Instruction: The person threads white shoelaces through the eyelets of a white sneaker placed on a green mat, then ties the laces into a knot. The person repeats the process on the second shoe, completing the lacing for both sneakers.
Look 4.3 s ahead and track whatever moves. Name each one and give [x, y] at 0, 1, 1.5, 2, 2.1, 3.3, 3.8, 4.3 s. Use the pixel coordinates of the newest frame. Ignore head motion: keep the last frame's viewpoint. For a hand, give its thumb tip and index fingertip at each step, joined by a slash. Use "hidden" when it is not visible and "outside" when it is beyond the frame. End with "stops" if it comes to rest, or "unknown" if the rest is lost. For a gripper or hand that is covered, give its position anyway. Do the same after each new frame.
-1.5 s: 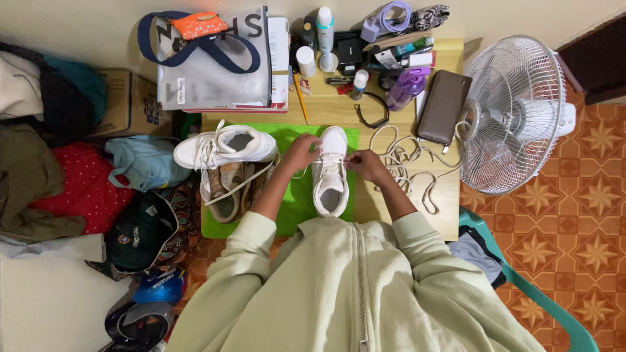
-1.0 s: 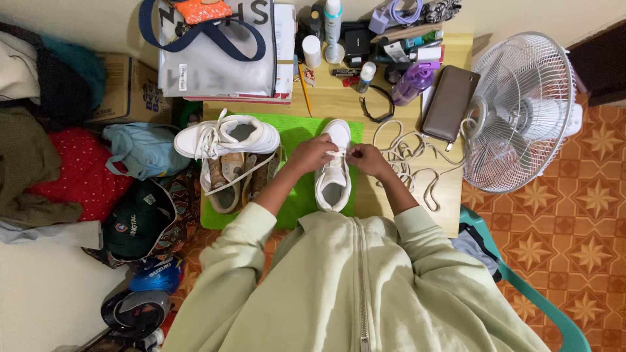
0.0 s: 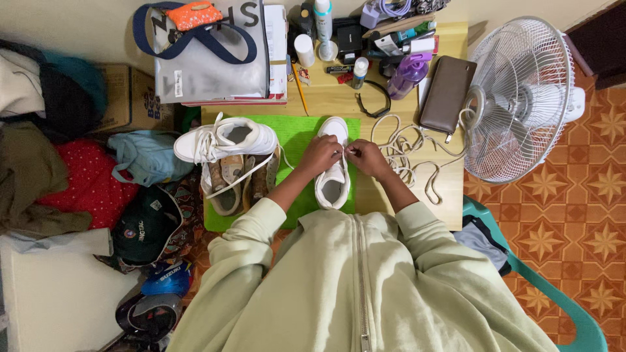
white shoelace: [343, 151] [343, 152] [349, 160] [334, 152] [333, 152] [334, 150] [357, 149] [360, 135]
left hand: [342, 156]/[340, 154] [339, 157]/[339, 152] [348, 155]/[338, 156] [318, 150]/[318, 141] [320, 154]/[318, 149] [305, 148]/[303, 140] [353, 155]/[353, 147] [326, 133]/[322, 132]
right hand: [347, 155]/[348, 151] [346, 158]/[349, 154] [344, 152]/[346, 154] [346, 153]/[346, 157] [348, 154]/[347, 156] [374, 157]/[381, 161] [381, 151]/[386, 158] [531, 146]/[527, 150]

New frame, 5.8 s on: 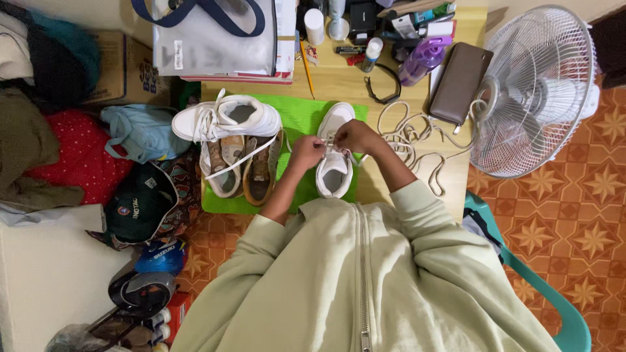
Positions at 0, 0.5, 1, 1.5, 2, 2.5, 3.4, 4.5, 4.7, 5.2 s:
white shoelace: [332, 147] [327, 146] [324, 146] [315, 149] [325, 144] [318, 143] [324, 142] [324, 146] stops
left hand: [324, 146]/[322, 144] [324, 148]/[321, 147] [317, 148]/[318, 147] [257, 168]/[258, 163] [313, 153]/[318, 145] [282, 140]/[281, 142] [309, 142]/[310, 143] [308, 156]/[304, 154] [320, 152]/[320, 144] [323, 149]/[320, 146]

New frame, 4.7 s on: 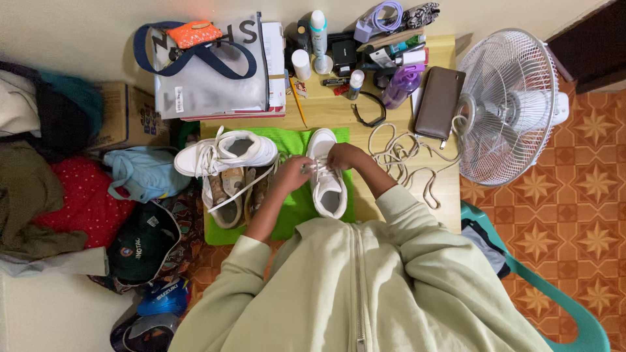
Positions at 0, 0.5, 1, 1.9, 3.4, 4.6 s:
white shoelace: [319, 167] [319, 166] [318, 166] [304, 177] [308, 164] [300, 147]
left hand: [311, 174]/[310, 166] [314, 171]/[311, 168] [313, 169]/[309, 166] [302, 185]/[299, 187] [298, 140]/[292, 138] [311, 152]/[308, 123]
right hand: [330, 171]/[331, 167] [327, 165]/[330, 160] [329, 170]/[335, 165] [311, 173]/[310, 165] [310, 158]/[307, 141] [287, 122]/[288, 126]

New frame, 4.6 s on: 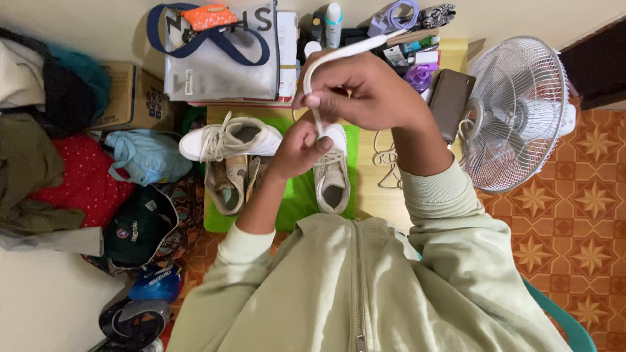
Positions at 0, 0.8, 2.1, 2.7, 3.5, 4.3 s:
white shoelace: [320, 132] [317, 144] [327, 156] [337, 160] [338, 163] [344, 166]
left hand: [328, 141]/[327, 111] [300, 135]/[316, 116] [327, 147]/[328, 146] [333, 164]/[332, 163] [338, 167]/[336, 164] [334, 164]/[333, 161]
right hand: [314, 102]/[315, 107] [333, 126]/[329, 124] [346, 145]/[349, 142] [344, 167]/[345, 164] [346, 166]/[345, 166] [385, 170]/[384, 158]

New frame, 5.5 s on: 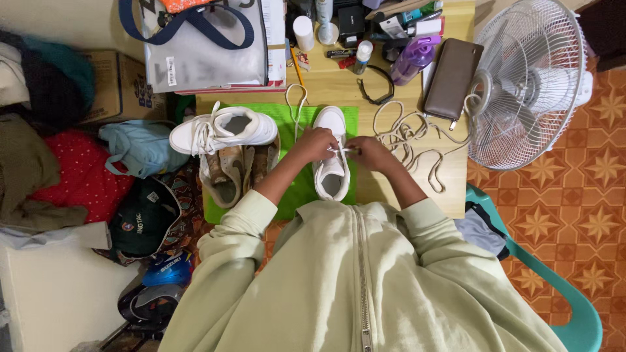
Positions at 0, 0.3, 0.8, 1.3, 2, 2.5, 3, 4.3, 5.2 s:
left hand: [332, 158]/[334, 151] [333, 157]/[333, 147] [324, 161]/[315, 130] [321, 153]/[316, 146] [315, 153]/[315, 151] [319, 150]/[315, 151] [320, 153]/[312, 154] [323, 175]/[326, 160] [317, 174]/[316, 155]
right hand: [349, 157]/[348, 146] [365, 157]/[367, 154] [418, 161]/[421, 156] [355, 157]/[356, 146] [347, 152]/[350, 154] [346, 150]/[348, 152] [351, 152]/[357, 152] [361, 169]/[362, 155] [530, 139]/[532, 137]

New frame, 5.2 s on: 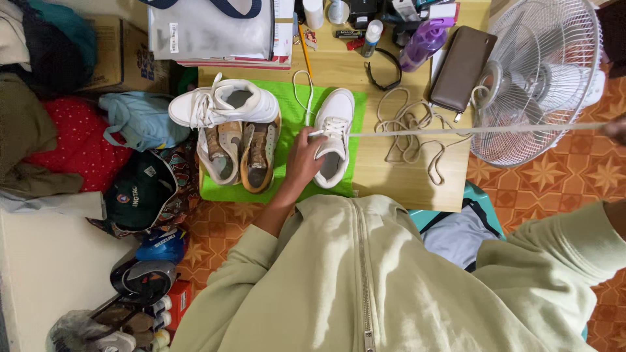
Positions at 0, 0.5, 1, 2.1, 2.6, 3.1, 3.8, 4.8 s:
white shoelace: [342, 133] [346, 135] [341, 130] [335, 131] [333, 130] [327, 137] stops
left hand: [323, 159]/[324, 139] [330, 163]/[320, 135] [332, 171]/[331, 141] [328, 141]/[328, 138] [326, 140]/[325, 137] [241, 136]/[240, 134] [321, 144]/[315, 142] [300, 146]/[295, 133]
right hand: [549, 137]/[551, 135] [536, 127]/[540, 124] [357, 141]/[356, 138] [336, 139]/[342, 138] [339, 142]/[340, 138] [357, 140]/[351, 130] [357, 139]/[353, 132] [352, 138]/[352, 131]

